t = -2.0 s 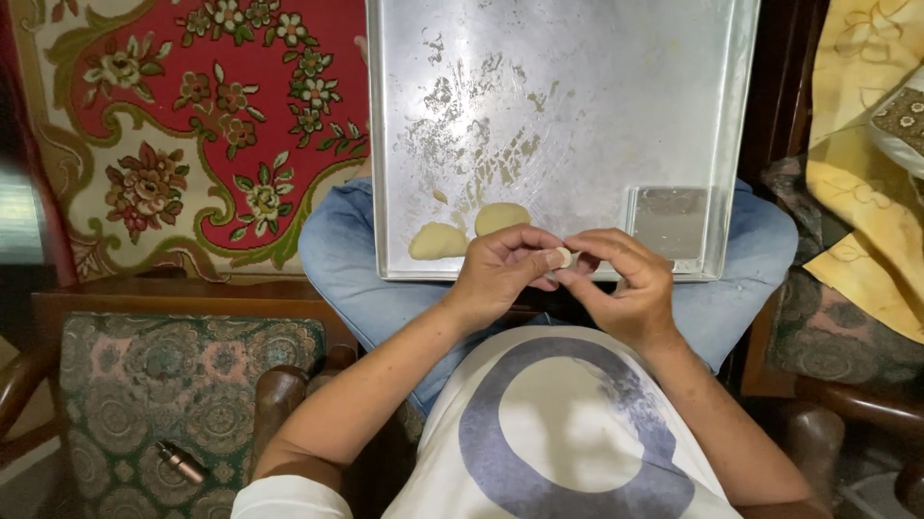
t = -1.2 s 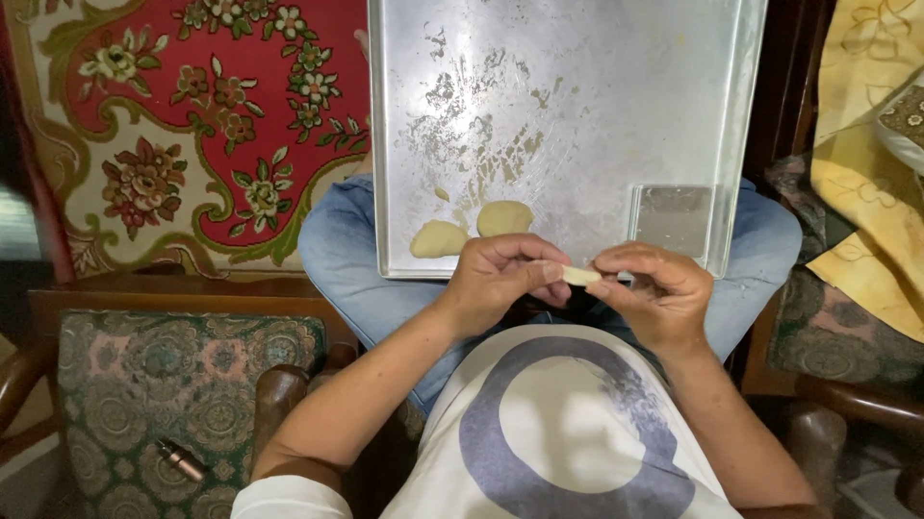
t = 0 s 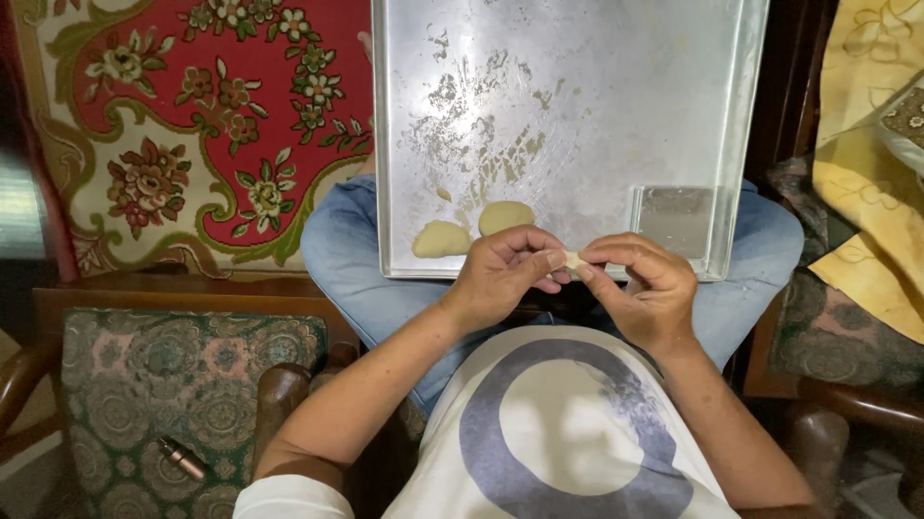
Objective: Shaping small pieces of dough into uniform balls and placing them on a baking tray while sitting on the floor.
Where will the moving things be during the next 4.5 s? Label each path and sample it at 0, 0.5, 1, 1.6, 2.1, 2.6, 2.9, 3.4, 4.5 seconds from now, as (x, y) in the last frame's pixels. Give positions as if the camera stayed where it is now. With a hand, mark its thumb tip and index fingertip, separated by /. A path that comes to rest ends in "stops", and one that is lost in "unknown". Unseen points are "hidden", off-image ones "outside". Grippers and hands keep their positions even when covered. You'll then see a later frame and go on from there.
small pale dough piece: (573, 261) (583, 283) (566, 262) stops
left hand: (557, 254)/(562, 251) (564, 275)/(569, 266) (559, 256)/(567, 239) (555, 259)/(565, 247) (562, 266)/(571, 242) (557, 255)/(563, 241) (557, 256)/(565, 244) (563, 265)/(570, 237) (561, 264)/(567, 244)
right hand: (580, 268)/(585, 259) (592, 284)/(599, 277) (564, 268)/(572, 249) (582, 270)/(588, 264) (574, 259)/(570, 244) (559, 261)/(569, 246) (571, 267)/(581, 257) (587, 252)/(580, 254) (581, 262)/(583, 251)

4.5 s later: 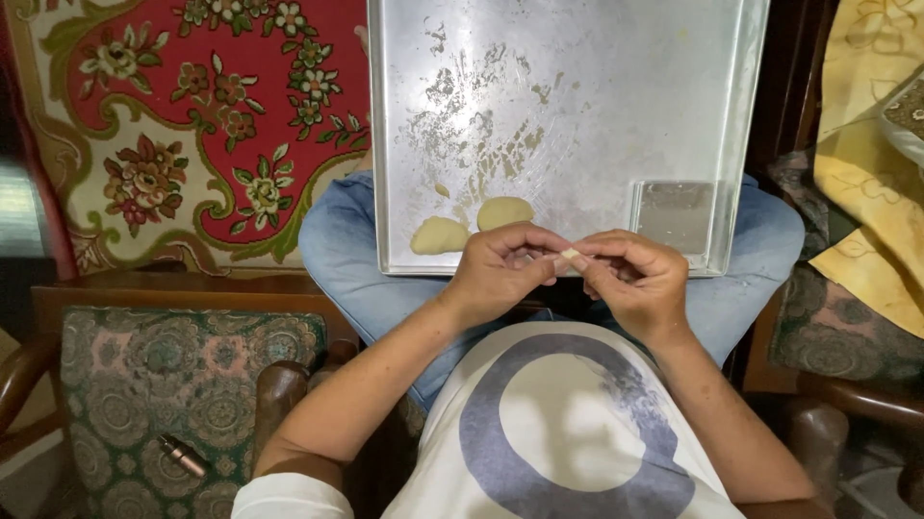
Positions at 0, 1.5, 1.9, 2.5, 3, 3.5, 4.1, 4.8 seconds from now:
small pale dough piece: (569, 257) (566, 252) (571, 256) (574, 278) (565, 253) stops
right hand: (579, 259)/(581, 248) (575, 256)/(578, 237) (583, 258)/(588, 251) (583, 270)/(579, 263) (575, 255)/(585, 234) (586, 259)/(586, 249) (575, 250)/(582, 218) (568, 258)/(573, 249)

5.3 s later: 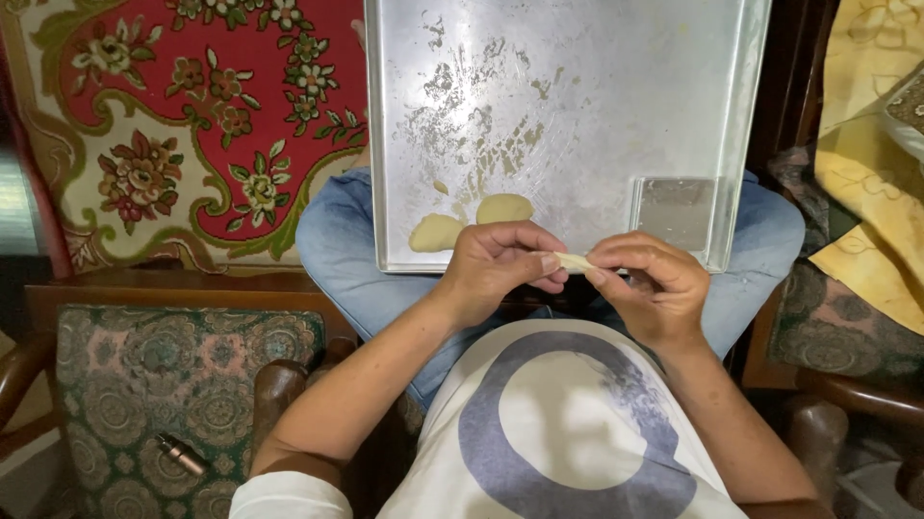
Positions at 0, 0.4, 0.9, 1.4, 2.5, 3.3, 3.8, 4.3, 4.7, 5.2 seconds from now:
left hand: (552, 259)/(559, 246) (556, 264)/(566, 246) (555, 251)/(560, 239) (549, 252)/(553, 238) (558, 256)/(559, 238) (558, 266)/(564, 249) (556, 264)/(563, 248) (562, 264)/(571, 230) (555, 254)/(559, 239) (555, 261)/(561, 248)
right hand: (587, 269)/(594, 263) (582, 258)/(571, 242) (558, 266)/(570, 240) (583, 266)/(590, 256) (567, 261)/(574, 243) (586, 271)/(605, 264) (575, 272)/(588, 263) (578, 254)/(570, 240) (557, 261)/(566, 240) (584, 270)/(594, 261)

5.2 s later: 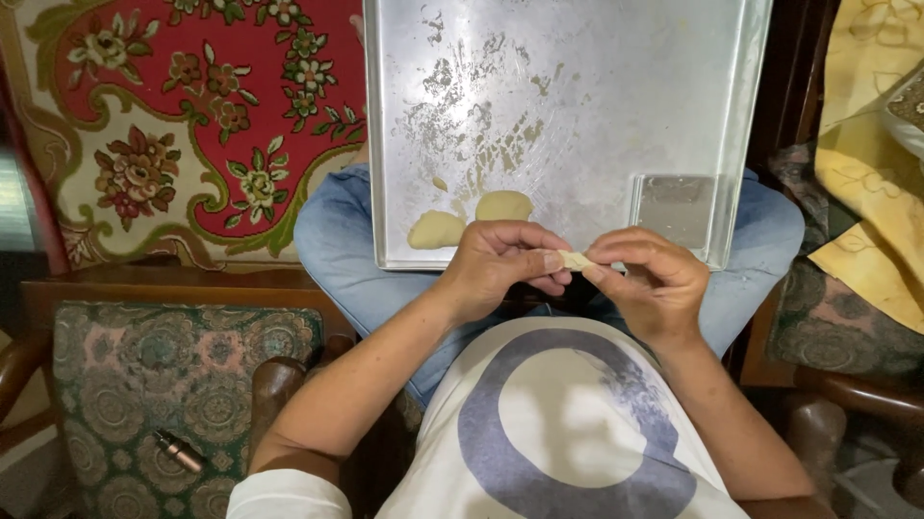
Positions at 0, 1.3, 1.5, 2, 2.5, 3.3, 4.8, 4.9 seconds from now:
left hand: (556, 259)/(562, 245) (560, 254)/(564, 242) (561, 262)/(572, 246) (556, 252)/(562, 236) (557, 255)/(560, 245) (559, 259)/(574, 223) (560, 253)/(576, 235) (555, 248)/(568, 234)
right hand: (585, 268)/(595, 258) (582, 260)/(591, 257) (593, 274)/(609, 258) (571, 259)/(580, 236) (575, 259)/(584, 254) (579, 256)/(574, 246) (580, 249)/(574, 234) (583, 248)/(581, 233)

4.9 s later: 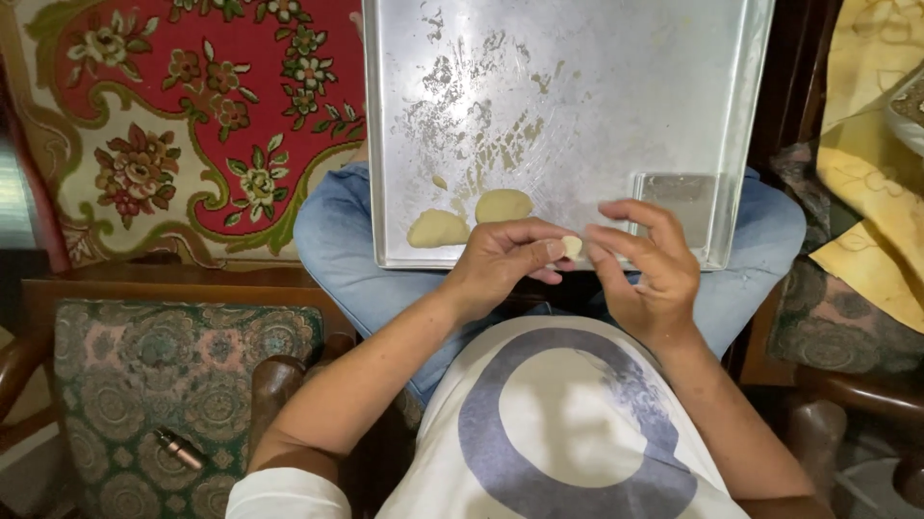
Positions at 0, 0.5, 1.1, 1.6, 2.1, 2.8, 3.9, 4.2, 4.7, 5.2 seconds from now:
small pale dough piece: (570, 247) (573, 250) (576, 265) (569, 254) (576, 249) (570, 246) (571, 247) (574, 256) (582, 257) (569, 249)
right hand: (584, 247)/(582, 233) (579, 254)/(586, 250) (580, 266)/(582, 254) (564, 259)/(578, 240) (586, 257)/(598, 254) (581, 251)/(589, 231) (581, 243)/(580, 226) (566, 255)/(573, 242) (588, 265)/(602, 255) (575, 249)/(573, 229)

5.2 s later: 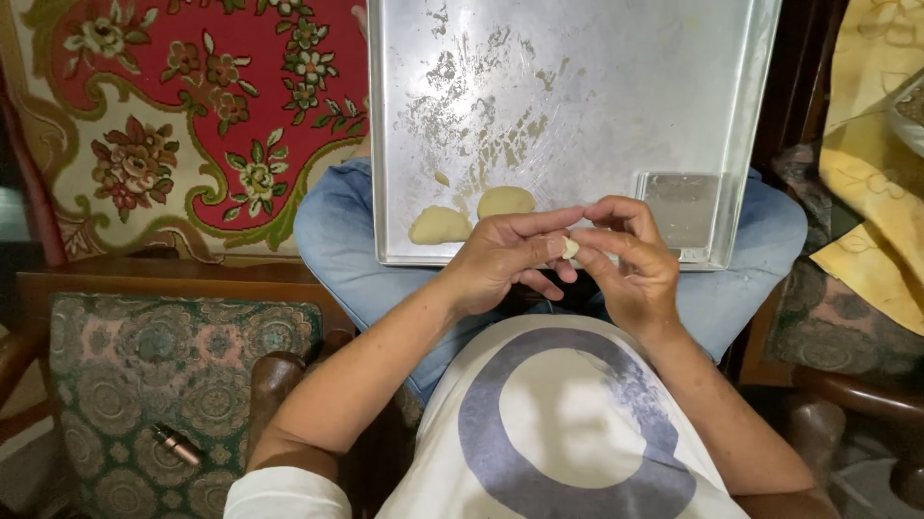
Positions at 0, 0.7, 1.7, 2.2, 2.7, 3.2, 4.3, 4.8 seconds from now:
small pale dough piece: (569, 248) (573, 248) (572, 250) (584, 259) (577, 258) (573, 248) stops
left hand: (560, 247)/(574, 217) (561, 245)/(567, 237) (563, 242)/(572, 232) (562, 249)/(576, 246) (569, 259)/(586, 241) (564, 245)/(571, 232) (560, 245)/(566, 240) (564, 250)/(566, 240)
right hand: (575, 247)/(573, 228) (576, 252)/(584, 246) (565, 251)/(573, 231) (595, 266)/(607, 257) (580, 252)/(580, 235) (571, 252)/(579, 243) (567, 257)/(577, 226) (576, 256)/(579, 245)

